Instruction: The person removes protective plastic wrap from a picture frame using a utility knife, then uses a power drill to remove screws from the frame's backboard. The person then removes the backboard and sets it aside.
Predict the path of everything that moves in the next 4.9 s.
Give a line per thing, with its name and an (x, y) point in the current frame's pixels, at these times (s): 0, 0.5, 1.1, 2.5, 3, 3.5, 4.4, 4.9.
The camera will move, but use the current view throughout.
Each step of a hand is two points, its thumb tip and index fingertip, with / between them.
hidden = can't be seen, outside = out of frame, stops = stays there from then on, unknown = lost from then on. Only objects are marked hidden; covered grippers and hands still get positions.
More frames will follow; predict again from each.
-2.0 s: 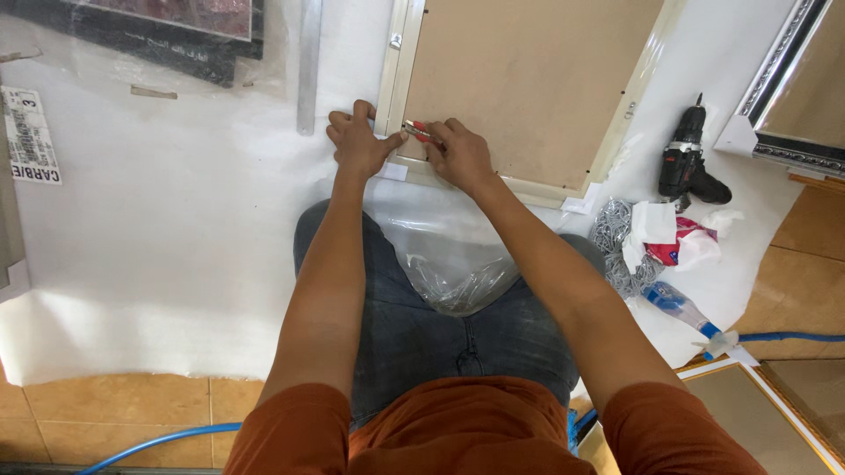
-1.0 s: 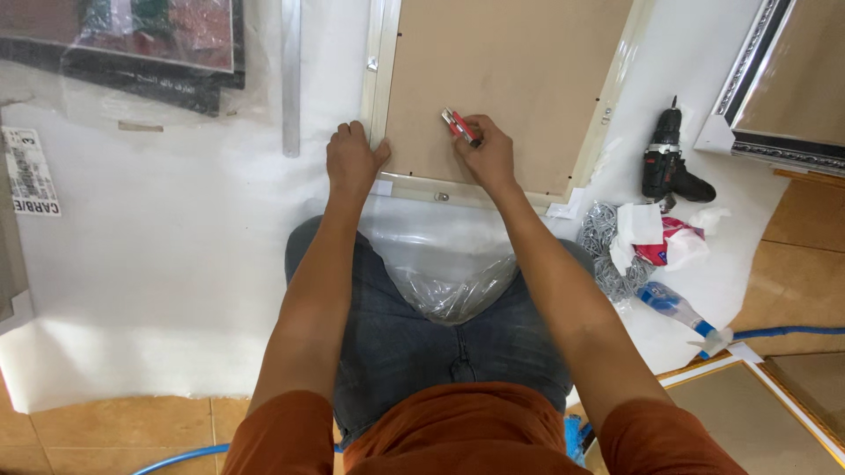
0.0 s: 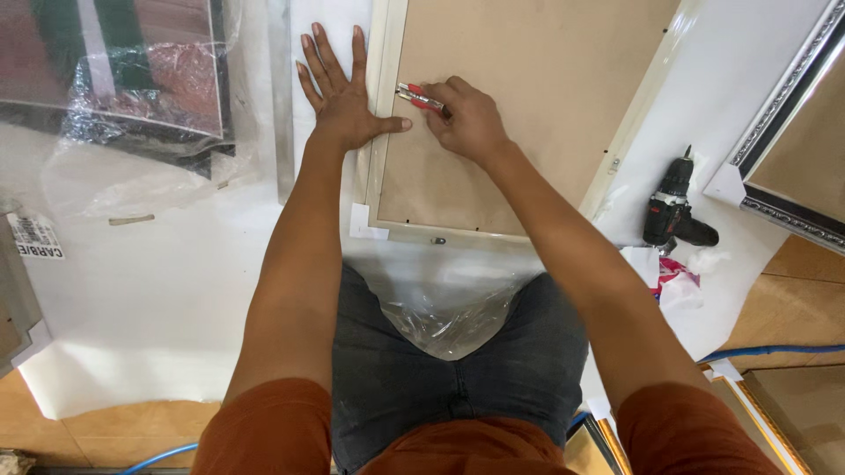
red utility knife: (421, 99) (420, 104) (481, 111) outside outside outside outside outside
left hand: (413, 135)/(349, 30) (414, 137)/(351, 32) (396, 87)/(357, 39) (445, 33)/outside (445, 29)/outside (443, 27)/outside stops
right hand: (428, 114)/(421, 90) (422, 117)/(422, 101) (474, 122)/(483, 103) outside outside outside outside outside

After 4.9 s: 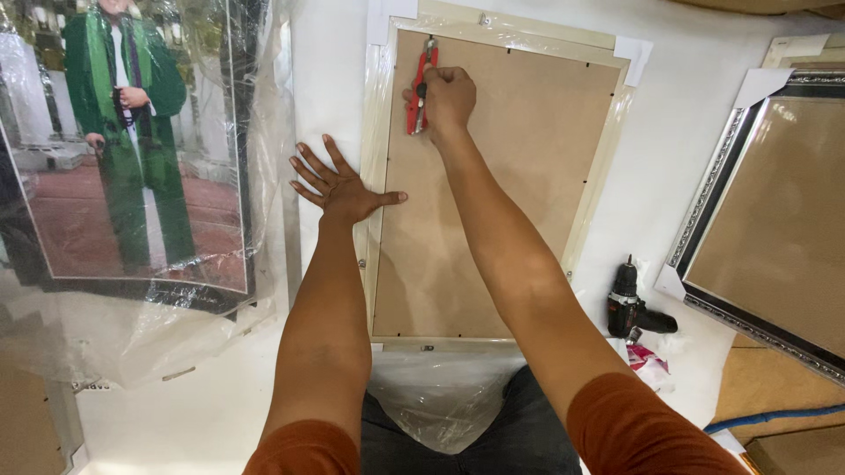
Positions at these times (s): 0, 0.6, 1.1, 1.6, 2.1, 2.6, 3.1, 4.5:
red utility knife: (422, 87) (432, 77) (510, 109) (510, 98) (512, 88) (587, 108) (586, 103) (563, 88)
right hand: (429, 64)/(429, 74) (443, 56)/(433, 57) (518, 85)/(517, 94) (519, 73)/(516, 85) (524, 66)/(514, 70) (599, 87)/(596, 100) (598, 82)/(589, 90) (590, 94)/(582, 80)

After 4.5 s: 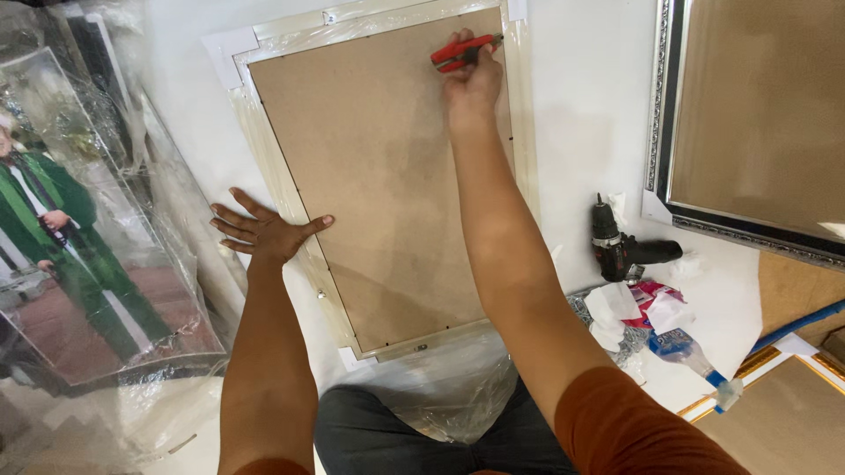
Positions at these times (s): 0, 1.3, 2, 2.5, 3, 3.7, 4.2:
red utility knife: (463, 51) (474, 160) (485, 158) (471, 267) (471, 241) (486, 238) (485, 315)
left hand: (331, 220)/(229, 194) (328, 219)/(224, 192) (327, 221)/(222, 195) (322, 221)/(216, 195) (435, 312)/(380, 242) (442, 314)/(384, 243) (441, 312)/(403, 253)
right hand: (492, 47)/(479, 35) (497, 150)/(485, 149) (506, 154)/(494, 147) (492, 252)/(477, 252) (497, 229)/(485, 226) (500, 226)/(496, 223) (504, 303)/(489, 304)

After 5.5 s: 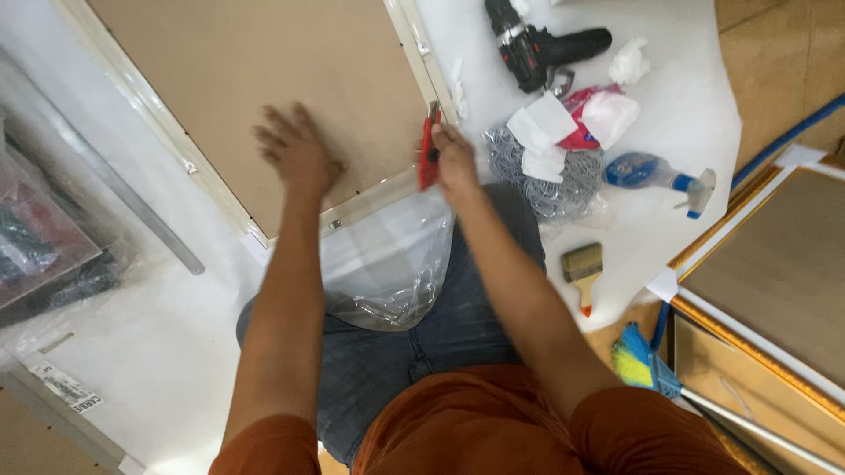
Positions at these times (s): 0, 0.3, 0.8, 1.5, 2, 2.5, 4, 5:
red utility knife: (429, 148) (446, 115) (438, 120) (444, 135) (430, 133) (367, 152) (321, 170) (300, 188)
left hand: (349, 164)/(305, 103) (410, 201)/(397, 146) (425, 190)/(412, 150) (421, 179)/(415, 149) (412, 196)/(393, 150) (363, 213)/(338, 176) (316, 237)/(273, 196) (303, 231)/(282, 205)
right hand: (434, 127)/(425, 131) (432, 133)/(430, 121) (431, 143)/(430, 134) (433, 147)/(429, 143) (421, 142)/(425, 128) (363, 173)/(363, 163) (315, 184)/(318, 174) (296, 204)/(294, 197)

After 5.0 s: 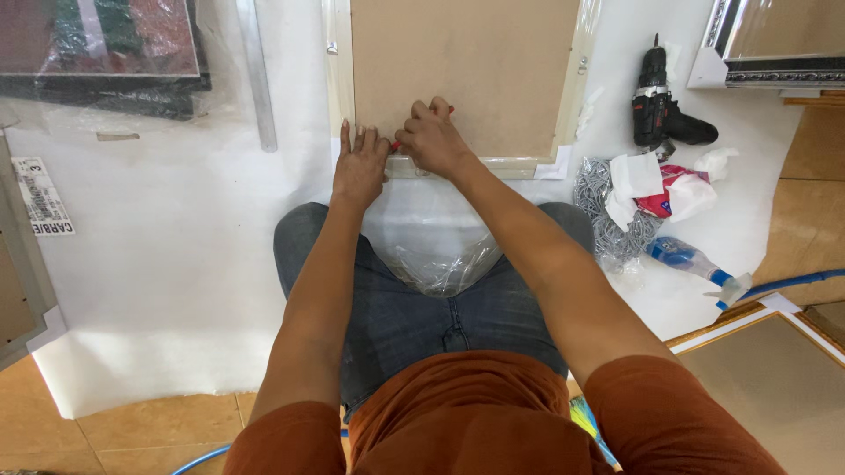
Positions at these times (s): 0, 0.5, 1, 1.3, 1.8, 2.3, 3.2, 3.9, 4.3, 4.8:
red utility knife: (412, 135) (511, 138) (580, 184) (561, 185) (533, 183) (497, 163) (442, 158) (442, 164) (441, 164) (448, 166)
left hand: (382, 176)/(380, 143) (382, 177)/(387, 151) (373, 154)/(345, 119) (368, 144)/(320, 136) (368, 145)/(324, 144) (360, 149)/(321, 139) (395, 188)/(398, 155) (409, 162)/(411, 158) (408, 161)/(416, 157) (409, 155)/(418, 152)
right hand: (401, 147)/(402, 140) (506, 140)/(511, 139) (585, 178)/(583, 167) (561, 183)/(558, 174) (532, 188)/(533, 192) (497, 172)/(491, 156) (446, 163)/(438, 152) (448, 173)/(442, 156) stops

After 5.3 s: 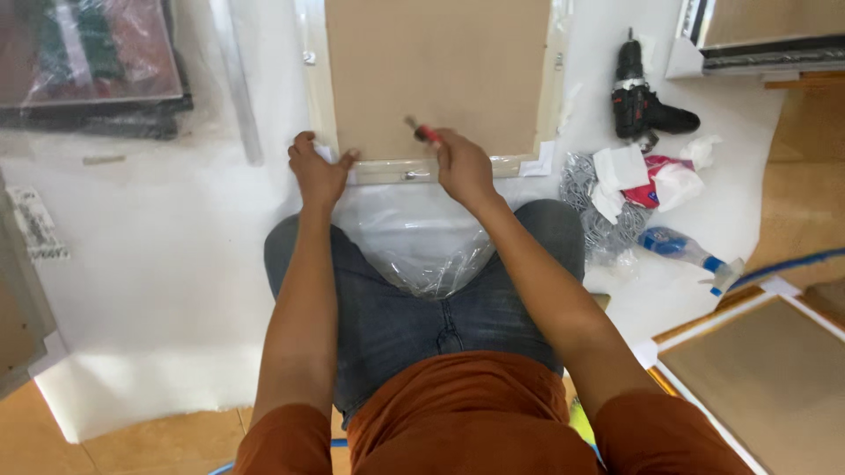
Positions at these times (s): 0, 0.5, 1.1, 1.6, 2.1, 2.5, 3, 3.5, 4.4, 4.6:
red utility knife: (426, 133) (540, 146) (538, 137) (432, 112) (350, 124) (344, 131) (339, 136) (340, 133) (373, 156) (374, 159)
left hand: (348, 151)/(304, 136) (383, 148)/(329, 104) (425, 139)/(355, 90) (347, 131)/(302, 113) (332, 130)/(314, 123) (327, 125)/(317, 120) (325, 126)/(317, 121) (337, 142)/(318, 122) (344, 159)/(310, 129) (345, 161)/(311, 129)
right hand: (443, 150)/(439, 136) (538, 147)/(541, 149) (530, 140)/(540, 134) (439, 119)/(433, 105) (351, 122)/(355, 131) (343, 130)/(344, 138) (335, 130)/(339, 141) (333, 133)/(341, 139) (375, 157)/(369, 150) (376, 160)/(369, 156)

